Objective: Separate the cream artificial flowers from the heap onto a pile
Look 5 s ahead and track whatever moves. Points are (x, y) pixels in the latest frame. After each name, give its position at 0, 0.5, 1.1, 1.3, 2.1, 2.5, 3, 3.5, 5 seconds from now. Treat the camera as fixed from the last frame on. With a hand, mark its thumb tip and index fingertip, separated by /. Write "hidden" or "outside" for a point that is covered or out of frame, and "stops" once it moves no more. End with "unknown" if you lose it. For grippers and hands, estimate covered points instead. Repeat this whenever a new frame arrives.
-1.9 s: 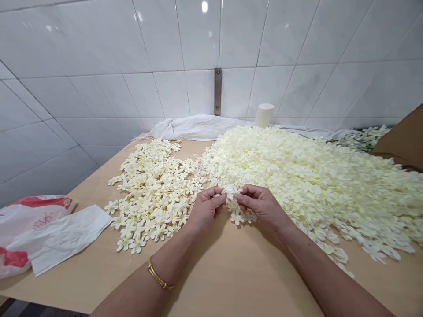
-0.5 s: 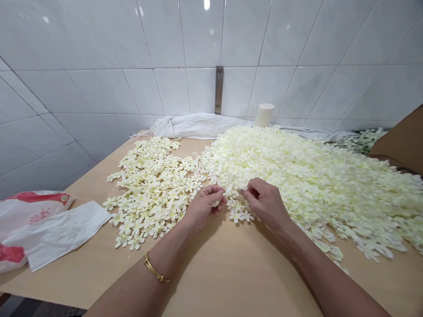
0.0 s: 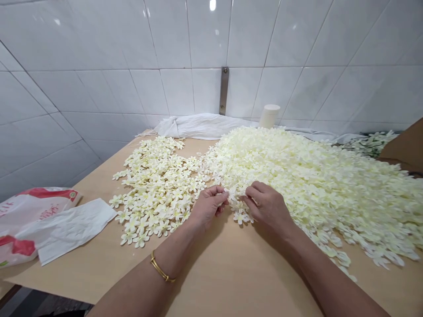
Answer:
small stack of cream artificial flowers: (231, 196) (224, 199) (221, 200) (224, 200) (238, 199) (229, 196) (234, 194) (230, 195) (234, 196)
left hand: (235, 193)/(227, 198) (218, 177)/(234, 189) (221, 180)/(229, 189) (216, 179)/(231, 187) (241, 199)/(238, 194) (237, 200)/(233, 194) (237, 195)/(233, 200) (231, 197)/(232, 188) (240, 199)/(232, 203)
right hand: (245, 194)/(248, 202) (232, 201)/(227, 197) (245, 191)/(240, 183) (231, 203)/(223, 197) (240, 189)/(252, 207) (246, 185)/(244, 196) (238, 192)/(230, 192) (236, 198)/(229, 195) (236, 197)/(237, 206)

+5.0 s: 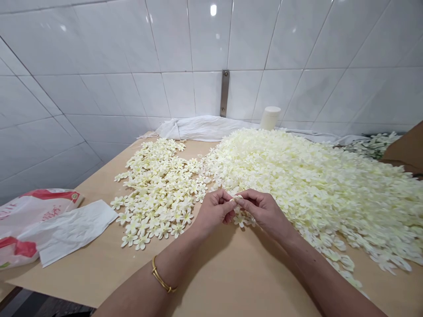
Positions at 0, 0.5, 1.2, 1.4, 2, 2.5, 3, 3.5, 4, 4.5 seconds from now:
left hand: (241, 201)/(233, 206) (236, 191)/(234, 202) (228, 195)/(226, 191) (229, 197)/(229, 191) (235, 202)/(231, 196) (241, 199)/(233, 204) (243, 203)/(235, 211) (237, 197)/(230, 200) (241, 196)/(232, 201) (235, 194)/(229, 197)
right hand: (237, 199)/(238, 208) (245, 193)/(248, 204) (248, 192)/(246, 199) (248, 191)/(248, 195) (237, 199)/(241, 204) (237, 196)/(236, 205) (237, 198)/(240, 203) (237, 197)/(242, 205) (242, 193)/(249, 205) (243, 195)/(253, 200)

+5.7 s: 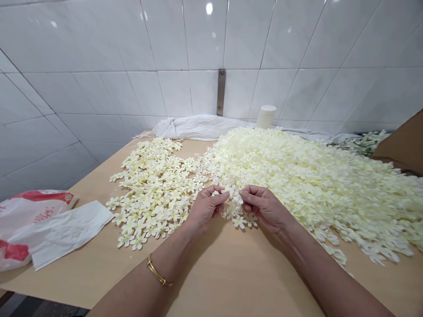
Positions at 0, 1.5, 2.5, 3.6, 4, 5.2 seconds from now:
left hand: (233, 193)/(224, 193) (231, 187)/(227, 197) (238, 196)/(239, 187) (241, 201)/(229, 193) (240, 200)/(230, 199) (234, 199)/(229, 204)
right hand: (239, 192)/(244, 199) (243, 184)/(264, 203) (236, 193)/(232, 198) (232, 195)/(234, 201) (231, 193)/(236, 202) (244, 185)/(249, 196)

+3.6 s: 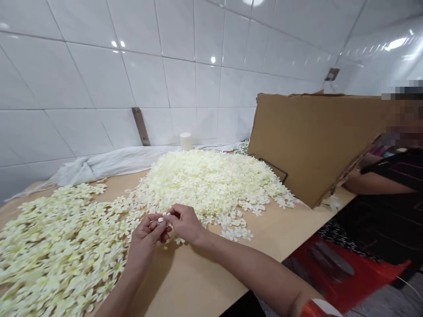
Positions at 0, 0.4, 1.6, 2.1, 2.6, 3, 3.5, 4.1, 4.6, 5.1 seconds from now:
small stack of cream artificial flowers: (162, 219) (163, 219) (166, 219) (166, 215) (170, 218) (165, 217) (168, 217) (163, 216) (168, 215) (168, 217)
left hand: (170, 220)/(162, 218) (169, 219)/(164, 223) (168, 221)/(165, 227) (169, 221)/(167, 227) (172, 220)/(169, 228) (168, 220)/(164, 225) (172, 221)/(170, 226) (165, 220)/(164, 226) (167, 218)/(167, 222) (169, 221)/(167, 228)
right hand: (166, 218)/(168, 223) (164, 216)/(170, 223) (173, 205)/(180, 212) (166, 215)/(172, 218) (169, 208)/(180, 221) (177, 205)/(177, 204) (167, 211)/(178, 221) (178, 206)/(180, 209) (171, 210)/(177, 217) (173, 205)/(185, 216)

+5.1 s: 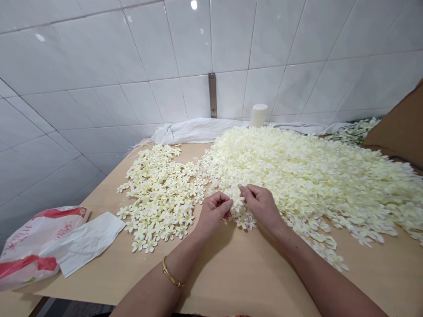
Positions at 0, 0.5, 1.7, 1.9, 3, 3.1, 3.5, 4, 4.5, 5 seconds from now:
left hand: (234, 201)/(231, 207) (232, 199)/(230, 206) (230, 200)/(231, 193) (218, 197)/(226, 198) (200, 174)/(203, 174) (197, 175)/(201, 175) (197, 185)/(200, 183) (196, 182)/(198, 182) (190, 175)/(194, 176) (200, 174)/(201, 178)
right hand: (240, 187)/(251, 202) (233, 194)/(241, 203) (239, 193)/(233, 188) (225, 207)/(220, 194) (223, 195)/(225, 182) (223, 193)/(224, 182) (225, 191)/(222, 185) (213, 189)/(213, 191) (210, 189)/(210, 189) (206, 216)/(212, 214)

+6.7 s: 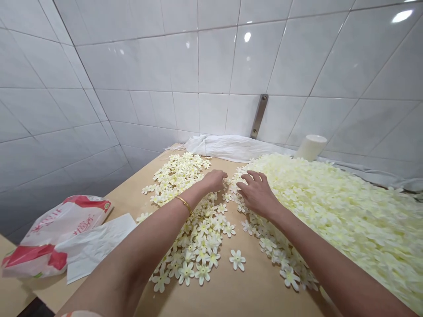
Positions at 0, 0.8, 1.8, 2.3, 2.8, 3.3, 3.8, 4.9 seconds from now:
cream artificial flower: hidden hidden hidden hidden hidden (252, 236) (274, 242) (265, 245)
left hand: (221, 185)/(226, 180) (220, 191)/(224, 190) outside/(254, 283) (198, 305)/(202, 266) (209, 311)/(209, 269) (240, 278)/(241, 269) (272, 239)/(269, 247) (264, 232)/(254, 264)
right hand: (241, 190)/(239, 189) (239, 197)/(236, 197) (249, 234)/(243, 228) (240, 238)/(235, 233) (238, 244)/(229, 241) (255, 241)/(249, 239) (278, 242)/(272, 256) (281, 252)/(269, 242)

